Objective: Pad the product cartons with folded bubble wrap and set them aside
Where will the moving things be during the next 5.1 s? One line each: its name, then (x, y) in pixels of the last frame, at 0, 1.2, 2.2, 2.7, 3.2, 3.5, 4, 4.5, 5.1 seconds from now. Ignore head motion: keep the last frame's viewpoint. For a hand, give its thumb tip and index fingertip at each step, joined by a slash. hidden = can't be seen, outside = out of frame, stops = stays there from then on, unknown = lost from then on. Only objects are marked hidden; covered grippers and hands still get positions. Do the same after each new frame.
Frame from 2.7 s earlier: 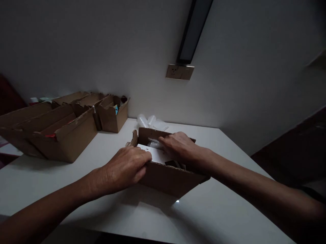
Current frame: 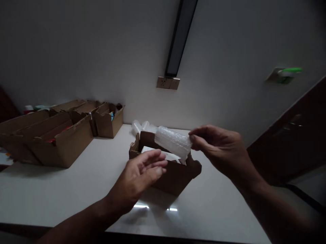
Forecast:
cardboard carton with white box inside: (166, 166) (166, 166) (164, 162) (193, 124) (172, 126) (185, 145) (209, 153) (210, 139) (211, 128)
bubble wrap piece: (173, 142) (166, 142) (162, 147) (162, 147) (162, 147) (162, 147) (162, 147) hidden hidden
left hand: (160, 166)/(161, 152) (154, 143)/(153, 130) (136, 169)/(134, 153) (160, 140)/(156, 128) (154, 140)/(150, 130) (165, 154)/(161, 143) (183, 155)/(181, 150) (177, 174)/(182, 168) (176, 171)/(180, 170)
right hand: (190, 136)/(189, 138) (176, 143)/(174, 141) (197, 179)/(198, 162) (198, 144)/(200, 137) (186, 142)/(187, 132) (195, 158)/(195, 149) (219, 169)/(216, 156) unknown

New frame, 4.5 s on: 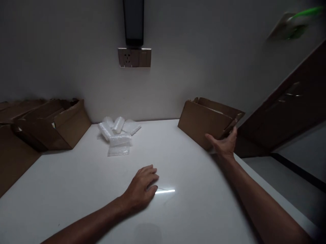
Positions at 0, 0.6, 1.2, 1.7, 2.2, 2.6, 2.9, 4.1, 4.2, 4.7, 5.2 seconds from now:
cardboard carton with white box inside: (197, 131) (202, 114) stops
cardboard carton with blue snack packet: (60, 125) (60, 125) (60, 125) (62, 126) (46, 189) (53, 185) (80, 176) (97, 152) (96, 152) (94, 155) (94, 155)
bubble wrap piece: (120, 144) (120, 144) (120, 144) (120, 144) (120, 144) (120, 144) (127, 127) (136, 181) (141, 185) (134, 219) (142, 230)
left hand: (154, 187)/(161, 177) (154, 183)/(159, 180) (94, 144)/(94, 131) (50, 128)/(57, 117) outside (33, 219)/(29, 199) (57, 204)/(51, 191) (83, 177)/(80, 163) (79, 180)/(78, 164) outside/(101, 211) outside/(131, 219)

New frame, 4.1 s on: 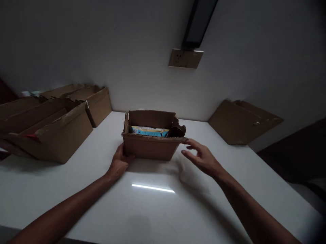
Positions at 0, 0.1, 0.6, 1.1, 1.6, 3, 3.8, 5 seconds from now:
cardboard carton with blue snack packet: (153, 136) (152, 136) (153, 138) (153, 138) (153, 138) (153, 138) (153, 138) (153, 153)
bubble wrap piece: (182, 166) (185, 171) (184, 192) (185, 203) (167, 210) (162, 183) (159, 202) hidden
left hand: (134, 153)/(128, 143) (132, 155)/(127, 143) (157, 212)/(151, 181) (177, 216)/(176, 193) outside/(160, 209) (145, 208)/(160, 200) (146, 175)/(149, 160) (126, 164)/(135, 163)
right hand: (185, 151)/(179, 142) (198, 165)/(190, 151) (194, 206)/(185, 190) (182, 197)/(174, 180) (164, 198)/(157, 185) (167, 214)/(158, 199) (163, 206)/(164, 200) unknown

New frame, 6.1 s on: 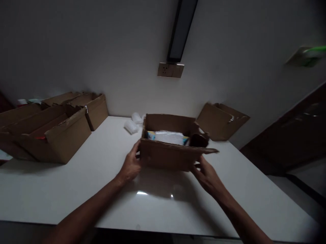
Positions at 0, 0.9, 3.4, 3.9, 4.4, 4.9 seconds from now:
cardboard carton with blue snack packet: (172, 144) (214, 169) (243, 144) stops
cardboard carton with red snack packets: (59, 135) (59, 135) (79, 140) (151, 178) (122, 142) (126, 143)
left hand: (149, 157)/(144, 143) (182, 169)/(180, 154) (77, 135)/(87, 122) (106, 188)/(93, 154) (109, 159)/(102, 151) (111, 160)/(106, 156)
right hand: (186, 162)/(185, 156) (231, 199)/(233, 192) unknown

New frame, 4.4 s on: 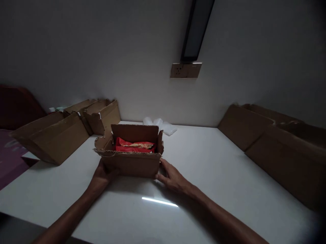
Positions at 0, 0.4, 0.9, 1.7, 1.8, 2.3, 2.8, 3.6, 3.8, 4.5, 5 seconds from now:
cardboard carton with red snack packets: (131, 152) (136, 151) (137, 149) (151, 149) stops
bubble wrap piece: (170, 129) (169, 129) (185, 146) (175, 212) (175, 210) (171, 204) (174, 212) outside outside outside (185, 219)
left hand: (118, 169)/(112, 159) (121, 169)/(116, 164) (122, 169)/(116, 161) (169, 235)/(164, 197) (169, 223)/(169, 197) (161, 215)/(165, 217) (153, 213)/(150, 215) outside outside outside (169, 224)/(173, 207)
right hand: (159, 177)/(154, 158) (170, 135)/(170, 129) (199, 146)/(194, 144) (200, 220)/(190, 210) (194, 219)/(186, 203) (182, 227)/(185, 188) (197, 214)/(188, 204) (199, 200)/(190, 192) (211, 208)/(207, 191) (207, 198)/(201, 191) (225, 234)/(218, 215)

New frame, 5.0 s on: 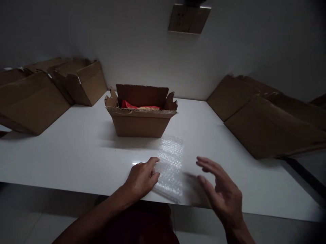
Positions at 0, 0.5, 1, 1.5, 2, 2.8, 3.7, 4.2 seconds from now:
cardboard carton with red snack packets: (141, 112) (141, 112) (141, 112) (141, 112) (141, 112) (138, 125) (141, 130) (143, 131)
bubble wrap piece: (169, 169) (170, 165) (162, 168) (160, 171) (161, 181) hidden (141, 137) (140, 132)
left hand: (156, 174)/(160, 163) (151, 195)/(165, 178) (153, 181)/(157, 169) (150, 174)/(153, 162) (154, 182)/(151, 156) (116, 139)/(126, 139) (109, 143)/(117, 137) (107, 138)/(94, 117)
right hand: (200, 176)/(197, 164) (177, 188)/(171, 182) (172, 189)/(166, 181) (168, 189)/(165, 177) (168, 188)/(165, 168) unknown

